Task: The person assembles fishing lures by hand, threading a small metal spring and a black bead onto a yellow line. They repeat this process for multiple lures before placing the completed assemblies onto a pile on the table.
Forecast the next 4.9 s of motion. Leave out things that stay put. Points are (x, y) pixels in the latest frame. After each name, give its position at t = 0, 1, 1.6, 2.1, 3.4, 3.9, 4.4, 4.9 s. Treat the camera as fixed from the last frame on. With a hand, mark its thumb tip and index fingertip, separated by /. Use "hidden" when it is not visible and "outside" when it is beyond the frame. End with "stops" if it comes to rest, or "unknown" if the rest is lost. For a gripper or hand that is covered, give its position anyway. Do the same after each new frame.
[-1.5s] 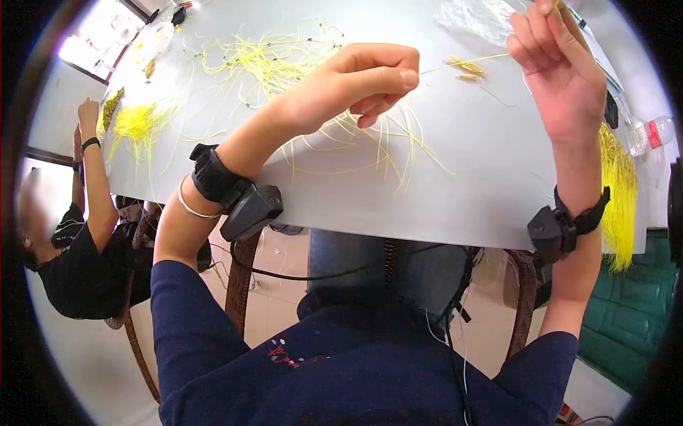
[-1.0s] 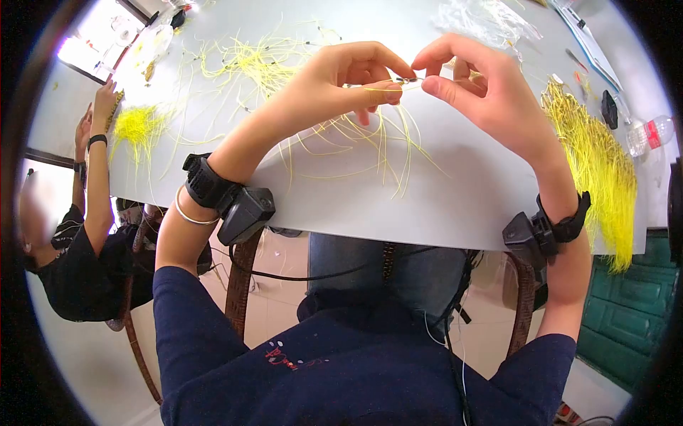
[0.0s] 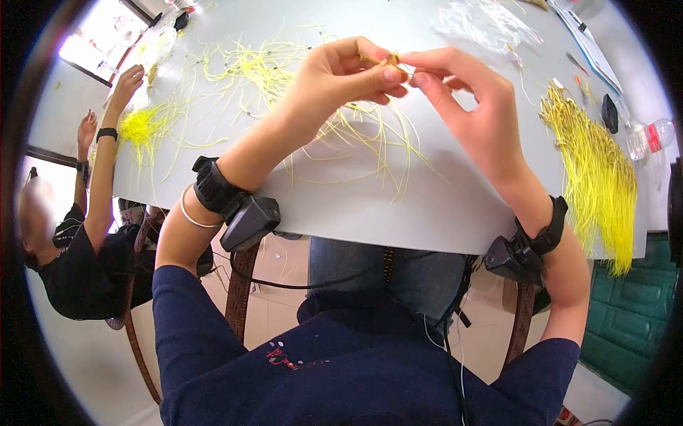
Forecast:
gold metal spring: (393, 61) (447, 50) hidden hidden hidden hidden hidden hidden
yellow line with black bead: (399, 77) (410, 80) (575, 28) (603, 222) hidden hidden hidden hidden
gold metal spring: hidden hidden hidden hidden (390, 67) (338, 20) (342, 22) (387, 71)
yellow line with black bead: hidden hidden hidden hidden hidden hidden (361, 101) (380, 107)
left hand: (395, 71)/(389, 68) (402, 73)/(390, 118) (384, 48)/(364, 85) (383, 46)/(377, 88) (389, 84)/(390, 65) (350, 26)/(353, 31) (352, 28)/(357, 32) (387, 69)/(390, 63)
right hand: (421, 78)/(415, 72) (467, 44)/(467, 37) unknown

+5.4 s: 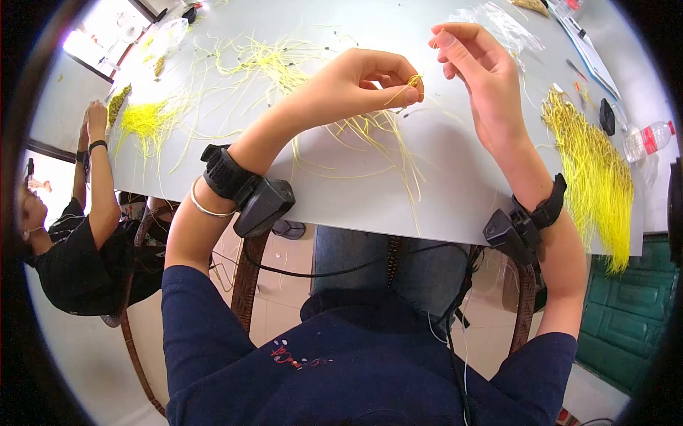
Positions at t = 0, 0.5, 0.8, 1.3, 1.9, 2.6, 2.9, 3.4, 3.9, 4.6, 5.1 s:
gold metal spring: (415, 82) (389, 39) (386, 35) (384, 33) (371, 35) (396, 44) (405, 48) (409, 57) (410, 59) (397, 82) (403, 85)
yellow line with black bead: (406, 117) (415, 121) (405, 119) (411, 126) (419, 108) (416, 92) (417, 90) (424, 92) (419, 93) (414, 101) (415, 105)
left hand: (417, 98)/(413, 97) (398, 51)/(398, 54) (396, 47)/(396, 49) (394, 45)/(393, 49) (375, 40)/(376, 42) (395, 47)/(398, 40) (403, 52)/(410, 52) (408, 63)/(414, 61) (405, 63)/(413, 56) (403, 73)/(403, 63) (405, 75)/(401, 70)
right hand: (446, 37)/(434, 35) (412, 91)/(404, 95) (410, 97)/(409, 101) (411, 120)/(421, 113) (421, 92)/(421, 89) (433, 58)/(435, 56) (439, 55)/(441, 57) (438, 59)/(435, 61) (429, 66)/(426, 71) (411, 77)/(413, 76) (417, 74)/(416, 78)

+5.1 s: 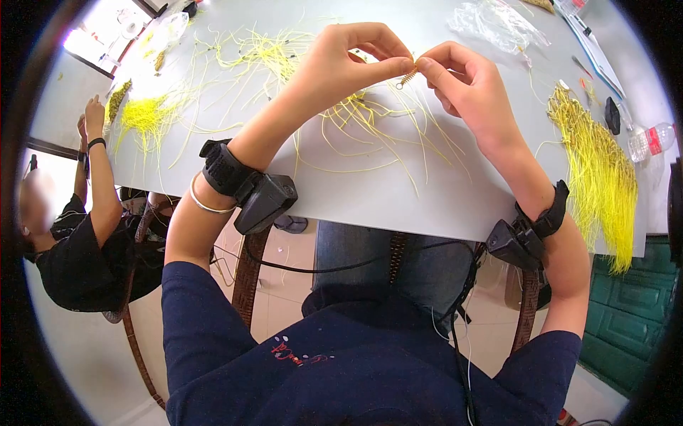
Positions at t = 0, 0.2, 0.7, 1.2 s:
gold metal spring: (408, 77) (403, 79) (415, 55) (414, 68)
left hand: (411, 67)/(405, 62) (412, 75)/(420, 62) (411, 57)/(419, 41) (369, 12)/(411, 45)
right hand: (422, 66)/(421, 70) (418, 63)/(418, 73) (426, 57)/(425, 65) (430, 57)/(438, 61)

